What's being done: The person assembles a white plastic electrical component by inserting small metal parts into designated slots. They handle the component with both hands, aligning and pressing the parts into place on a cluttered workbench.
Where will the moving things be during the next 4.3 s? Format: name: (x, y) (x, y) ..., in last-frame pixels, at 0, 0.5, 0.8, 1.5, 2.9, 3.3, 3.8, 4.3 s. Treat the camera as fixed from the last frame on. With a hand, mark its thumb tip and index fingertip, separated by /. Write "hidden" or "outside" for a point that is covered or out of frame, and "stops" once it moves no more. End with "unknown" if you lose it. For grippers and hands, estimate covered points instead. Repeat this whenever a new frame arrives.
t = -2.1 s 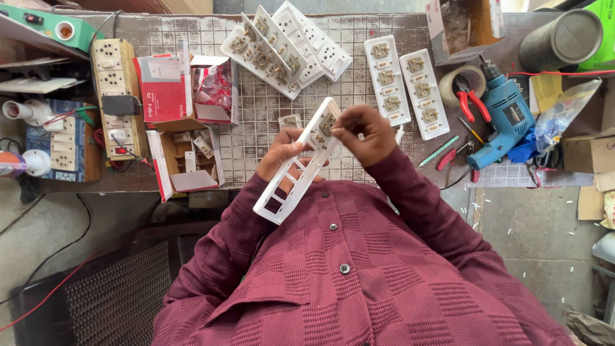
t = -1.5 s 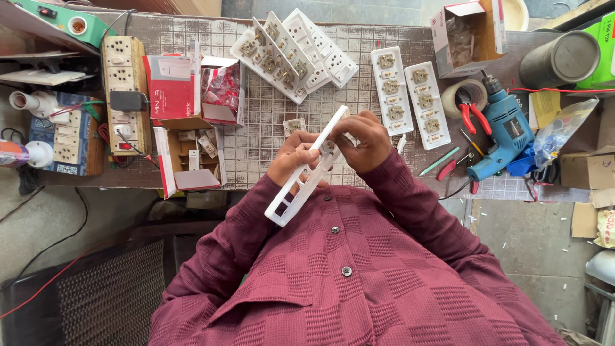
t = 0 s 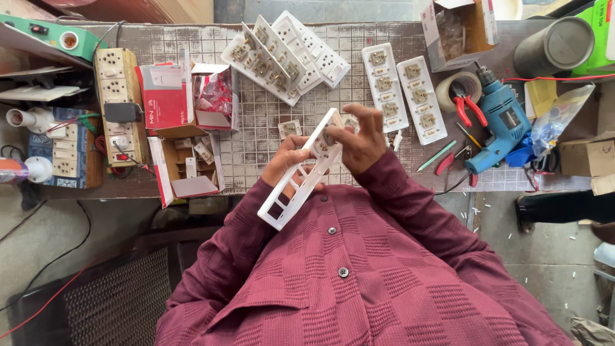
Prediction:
white switchboard plate with open slots: (301, 169) (303, 161) (302, 162) (300, 165) (287, 131) (299, 132) (298, 134) (296, 144)
green and yellow screwdriver: (474, 140) (474, 140) (474, 140) (474, 140) hidden hidden (422, 182) (366, 191)
left hand: (303, 153)/(310, 142) (297, 151)/(305, 129) (297, 156)/(302, 129) (314, 149)/(312, 128) (289, 169)/(282, 154) (304, 164)/(309, 150) (304, 159)/(311, 151) (270, 158)/(311, 160)
right hand: (349, 133)/(326, 133) (330, 155)/(334, 145) (327, 151)/(327, 145) (325, 153)/(328, 147) (462, 128)/(465, 127) (467, 134)/(468, 136) (443, 151)/(426, 151) (371, 208)/(367, 195)

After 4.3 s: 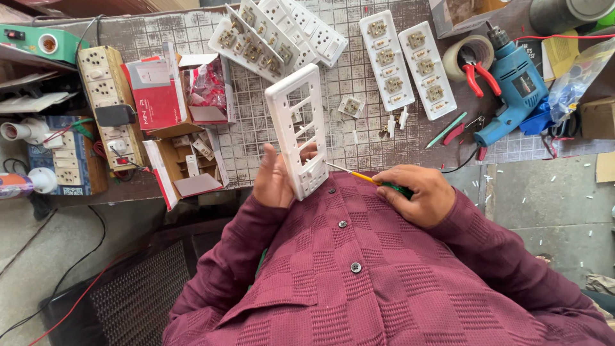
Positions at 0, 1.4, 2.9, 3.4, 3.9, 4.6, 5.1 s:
white switchboard plate with open slots: (297, 132) (257, 145) (257, 141) (259, 141) (254, 145) (262, 133) (336, 112)
green and yellow screwdriver: (373, 181) (363, 175) (353, 180) (358, 181) (354, 182) (386, 105) (397, 114)
left hand: (271, 150)/(313, 146) (291, 161)/(293, 152) (285, 162)/(288, 157) (285, 161)/(290, 158) (280, 166)/(287, 163) (288, 152)/(292, 151) (300, 131)/(297, 125)
right hand: (379, 193)/(374, 179) (369, 184)/(361, 172) (365, 199)/(354, 178) (362, 195)/(351, 182) (361, 196)/(354, 181) (375, 112)/(381, 105) (331, 113)/(311, 119)

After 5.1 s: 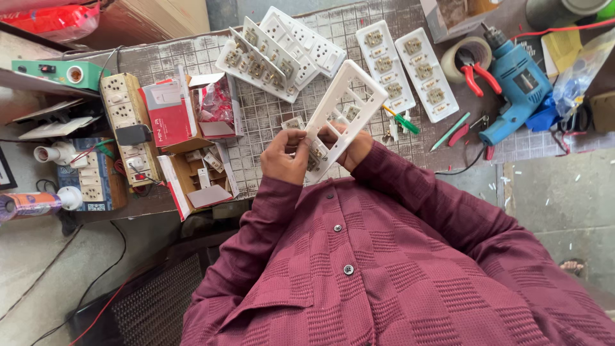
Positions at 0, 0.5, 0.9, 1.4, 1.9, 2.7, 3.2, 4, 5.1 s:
white switchboard plate with open slots: (339, 120) (362, 118) (385, 123) (371, 123) (368, 123) (308, 121) (326, 121) (345, 125) (354, 137)
left hand: (305, 141)/(303, 135) (297, 129)/(295, 126) (302, 135)/(296, 133) (335, 143)/(339, 132) (330, 145)/(331, 135) (288, 146)/(284, 135) (303, 146)/(300, 131) (319, 155)/(319, 135) (322, 156)/(327, 140)
right hand: (335, 122)/(316, 129) (374, 110)/(343, 127) (405, 113)/(365, 128) (392, 110)/(353, 117) (385, 108)/(350, 120) (330, 150)/(328, 147) (356, 126)/(357, 124) (335, 147)/(342, 141) (346, 156)/(333, 149)

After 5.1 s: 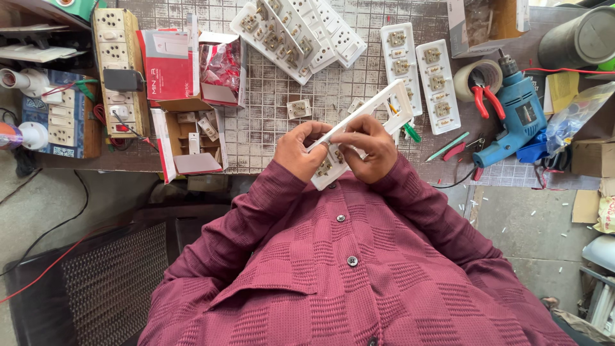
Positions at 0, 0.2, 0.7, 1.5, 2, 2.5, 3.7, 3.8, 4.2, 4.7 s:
right hand: (346, 150)/(336, 140) (350, 149)/(335, 137) (352, 151)/(338, 142) (356, 150)/(335, 143) (358, 150)/(338, 145) (351, 152)/(338, 144) (348, 149)/(340, 141) (335, 150)/(339, 142) (333, 151)/(330, 142) (328, 142)/(334, 140)

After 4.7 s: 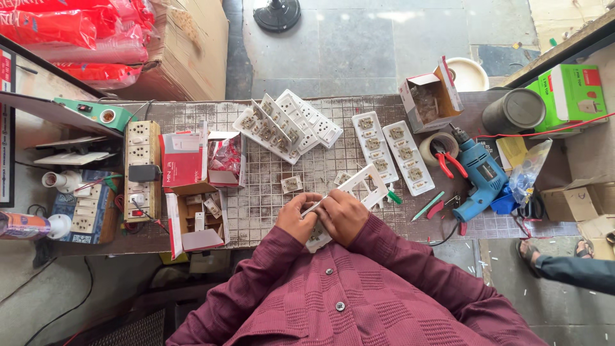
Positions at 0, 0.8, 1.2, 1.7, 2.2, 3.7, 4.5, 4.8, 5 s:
white switchboard plate with open slots: (344, 201) (343, 203) (343, 204) (343, 204) (340, 205) (314, 179) (304, 176) stops
left hand: (312, 212)/(318, 198) (312, 213)/(317, 200) (312, 213)/(318, 199) (312, 213)/(319, 199) (312, 209)/(317, 198) (299, 181)/(301, 177) (295, 181)/(295, 177) (295, 183)/(295, 180) (300, 188)/(300, 188)
right hand: (319, 210)/(325, 208) (319, 211)/(323, 208) (321, 214)/(321, 209) (322, 214)/(323, 209) (323, 210)/(320, 206) (364, 199)/(362, 198) (313, 195)/(313, 194) (317, 197)/(317, 196) (318, 194)/(320, 195)

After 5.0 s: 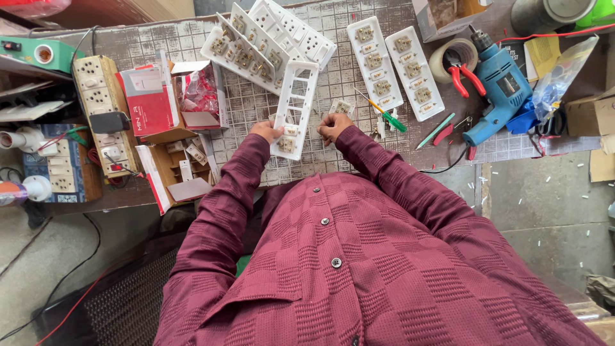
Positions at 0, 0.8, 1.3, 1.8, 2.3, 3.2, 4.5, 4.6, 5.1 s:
white switchboard plate with open slots: (294, 110) (300, 115) (316, 115) (308, 114) (309, 117) (347, 117) (332, 120) stops
left hand: (294, 121)/(293, 120) (301, 131)/(295, 129) (308, 130)/(311, 120) (300, 131)/(304, 123) (290, 145)/(293, 131) (308, 146)/(310, 131) (301, 143)/(303, 127) (302, 148)/(304, 132) (306, 148)/(309, 131)
right hand: (313, 125)/(315, 127) (305, 126)/(305, 121) (304, 126)/(299, 128) (303, 128)/(302, 132) (290, 124)/(289, 125) (327, 134)/(316, 141) (337, 127)/(341, 119) (329, 134)/(332, 126) (318, 143)/(323, 128)

